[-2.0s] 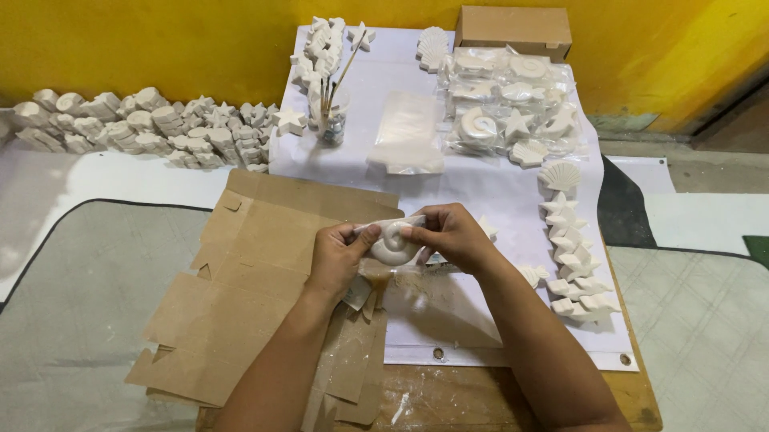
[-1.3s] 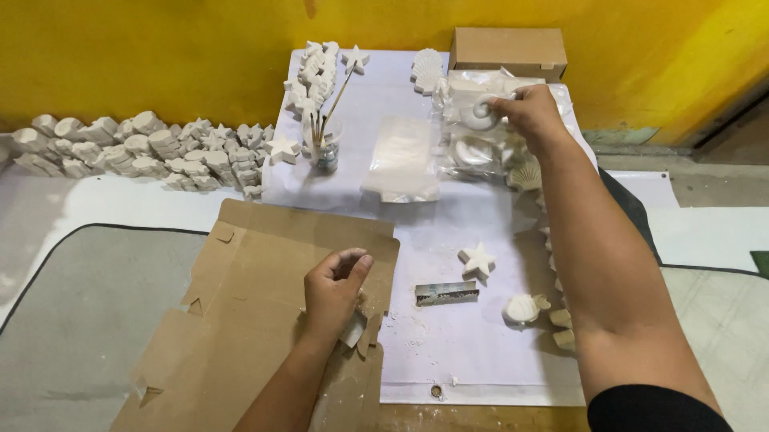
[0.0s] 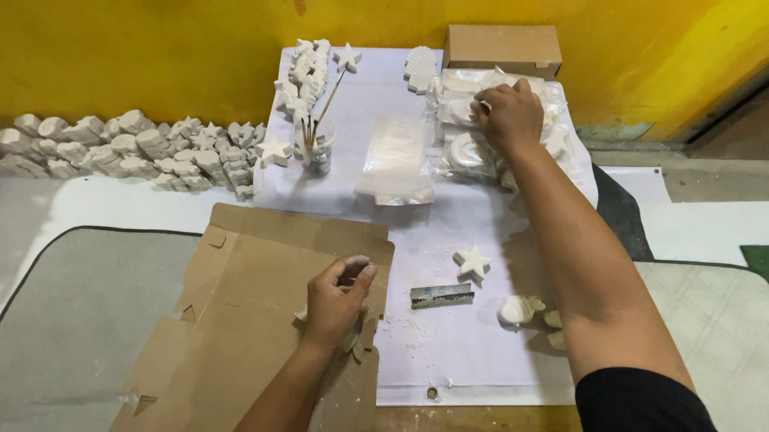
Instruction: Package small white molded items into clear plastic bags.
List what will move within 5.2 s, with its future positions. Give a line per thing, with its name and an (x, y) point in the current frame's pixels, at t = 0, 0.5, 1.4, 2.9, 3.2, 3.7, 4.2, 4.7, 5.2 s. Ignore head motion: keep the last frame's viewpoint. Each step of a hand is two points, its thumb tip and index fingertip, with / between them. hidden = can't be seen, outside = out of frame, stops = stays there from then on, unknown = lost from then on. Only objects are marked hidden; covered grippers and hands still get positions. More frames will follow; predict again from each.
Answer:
clear plastic bag: (396, 162) (397, 166) (399, 175) (419, 305) (415, 314) (414, 312) (414, 309) (412, 306) (408, 305)
white scallop shell: (509, 180) (509, 180) (509, 180) (509, 180) (556, 199) (549, 201) (466, 225) (457, 237) (460, 253)
left hand: (371, 269)/(370, 264) (374, 270)/(367, 264) (375, 270)/(360, 247) (407, 285)/(401, 296) (407, 288)/(399, 296) (401, 285)/(402, 279) (403, 285)/(402, 279) (407, 290)/(395, 281) (407, 287)/(394, 282)
right hand: (476, 101)/(477, 99) (407, 200)/(405, 192) (417, 190)/(418, 183) (443, 264)/(452, 274) (547, 203)/(566, 190) (547, 216)/(565, 192) (474, 230)/(472, 207) (453, 243)/(457, 221) (452, 259)/(461, 235)

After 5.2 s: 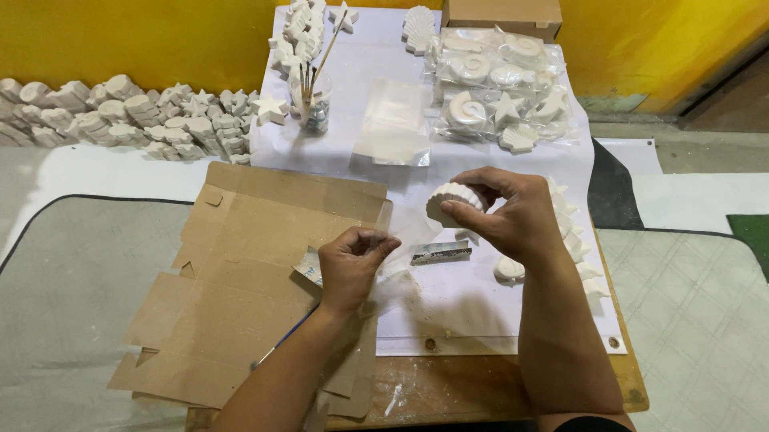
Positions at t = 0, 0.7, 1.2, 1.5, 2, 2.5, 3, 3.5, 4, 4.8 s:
clear plastic bag: (402, 259) (403, 265) (405, 267) (403, 273) (402, 275) (399, 272) (385, 262) stops
white scallop shell: (453, 203) (443, 208) (419, 208) (405, 219) (413, 229) (406, 235) (379, 219) (380, 225) (380, 231) (379, 225)
left hand: (402, 239)/(388, 235) (401, 240)/(393, 240) (403, 238)/(404, 230) (395, 228)/(410, 229) (376, 222)/(410, 234) (399, 234)/(410, 226) (379, 225)/(367, 195) (373, 219)/(371, 202) (367, 214)/(371, 204) (388, 225)/(380, 223)
right hand: (446, 206)/(454, 183) (437, 215)/(441, 185) (415, 209)/(420, 191) (411, 214)/(412, 192) (412, 220)/(407, 205) (402, 219)/(405, 212) (407, 225)/(407, 222) (406, 214)/(408, 221) (380, 243)/(388, 229) (402, 225)/(399, 189)

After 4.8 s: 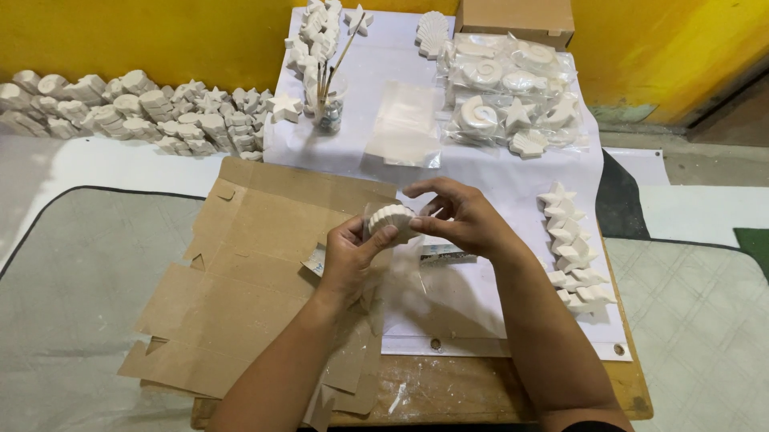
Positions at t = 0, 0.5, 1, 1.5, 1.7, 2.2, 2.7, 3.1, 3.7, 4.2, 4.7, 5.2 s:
clear plastic bag: (395, 257) (400, 254) (408, 260) (413, 264) (414, 264) (419, 244) (433, 217) (437, 226) (447, 222) (447, 200) (434, 214) (427, 217)
white scallop shell: (393, 223) (401, 218) (407, 229) (410, 234) (414, 237) (416, 238) (422, 246) (427, 253) (431, 259) (412, 240) (407, 241) (403, 243)
left hand: (399, 225)/(391, 222) (419, 241)/(411, 227) (418, 245)/(414, 235) (421, 250)/(418, 236) (422, 252)/(422, 239) (425, 255)/(427, 239) (427, 264)/(433, 247) (435, 276)/(435, 256) (435, 282)/(440, 262) (410, 248)/(415, 232) (412, 243)/(415, 221) (415, 247)/(408, 227)
right hand: (413, 226)/(411, 190) (410, 216)/(407, 194) (416, 208)/(414, 203) (411, 228)/(417, 220) (416, 225)/(417, 219) (423, 195)/(422, 193) (449, 181)/(447, 183) (446, 231)/(446, 227) (459, 181)/(459, 181) (472, 188)/(481, 178) (468, 173)/(461, 181) (423, 236)/(419, 199)

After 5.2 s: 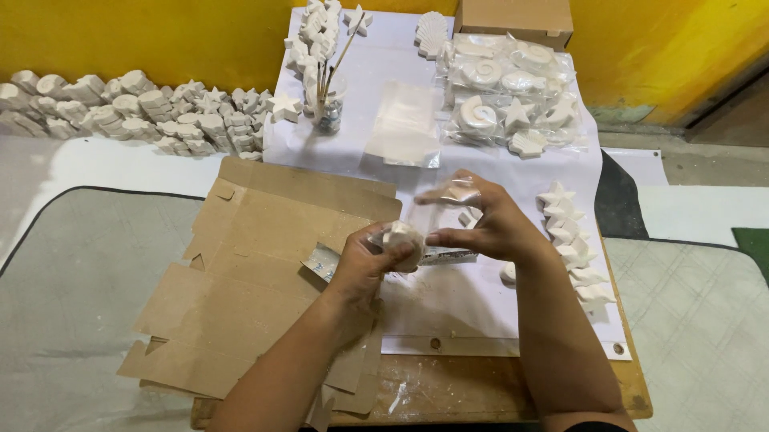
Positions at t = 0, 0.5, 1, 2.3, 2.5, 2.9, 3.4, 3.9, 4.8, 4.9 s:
clear plastic bag: (427, 218) (419, 215) (414, 216) (421, 203) (420, 203) (412, 199) (386, 191) (386, 162) (378, 180) (383, 179)
white scallop shell: (402, 245) (394, 228) (389, 224) (405, 224) (408, 228) (395, 231) (374, 222) (384, 203) (383, 224) (386, 222)
left hand: (414, 249)/(408, 229) (416, 244)/(403, 210) (416, 248)/(404, 218) (387, 227)/(400, 233) (400, 221)/(409, 223) (384, 220)/(379, 209) (372, 212)/(366, 204) (360, 207)/(373, 205) (377, 213)/(373, 214) (371, 214)/(374, 222)
right hand: (422, 237)/(418, 200) (422, 228)/(414, 214) (414, 229)/(410, 211) (410, 209)/(408, 200) (407, 208)/(406, 200) (426, 195)/(442, 190) (378, 240)/(386, 240) (390, 223)/(396, 222) (372, 254)/(383, 220) (373, 254)/(380, 217)

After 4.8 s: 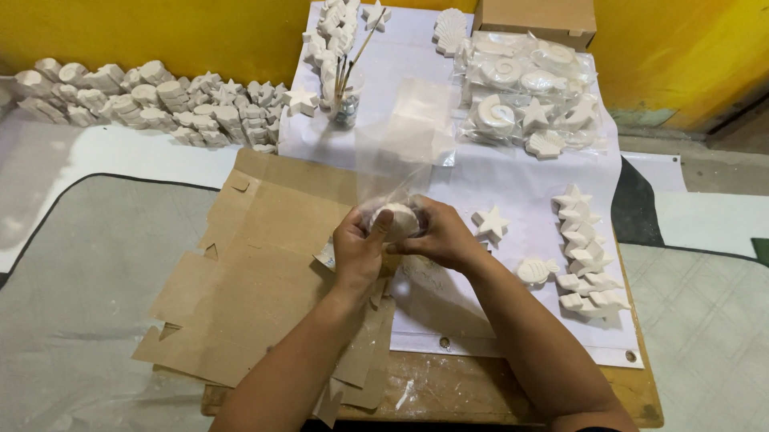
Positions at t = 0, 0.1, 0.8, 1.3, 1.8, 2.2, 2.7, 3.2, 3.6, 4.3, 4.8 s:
clear plastic bag: (392, 178) (396, 177) (364, 186) (373, 189) (384, 184) (398, 189) (392, 206) (394, 219) (387, 218) (386, 215) (390, 221)
white scallop shell: (395, 222) (398, 220) (392, 217) (393, 231) (400, 223) (400, 227) (390, 239) (386, 250) (383, 247) (387, 246) (389, 249)
left hand: (390, 211)/(385, 212) (383, 211)/(386, 220) (375, 205)/(371, 210) (384, 205)/(381, 209) (389, 206)/(390, 215) (380, 205)/(379, 203) (382, 207)/(385, 210) (371, 204)/(374, 201) (361, 198)/(362, 191) (356, 200)/(326, 174) (388, 215)/(369, 185)
right hand: (383, 251)/(395, 218) (384, 251)/(392, 215) (400, 248)/(393, 205) (387, 233)/(392, 212) (393, 224)/(402, 207) (416, 190)/(413, 204) (397, 212)/(397, 212) (426, 188)/(422, 189) (397, 215)/(397, 213) (409, 214)/(415, 171) (405, 213)/(404, 198)

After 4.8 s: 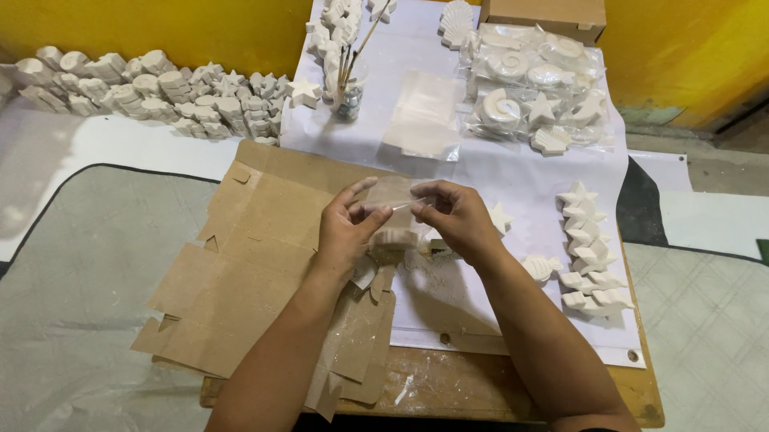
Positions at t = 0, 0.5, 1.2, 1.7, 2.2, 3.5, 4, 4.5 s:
left hand: (393, 209)/(374, 178) (390, 212)/(378, 181) (393, 213)/(378, 182) (391, 211)/(382, 203) (392, 209)/(389, 212) (379, 197)/(377, 199) (388, 199)/(377, 185) (374, 197)/(362, 189)
right hand: (410, 208)/(409, 192) (412, 216)/(409, 191) (412, 216)/(420, 186) (421, 215)/(423, 205) (419, 215)/(420, 208) (400, 227)/(414, 211) (417, 208)/(417, 205) (416, 209)/(412, 203)

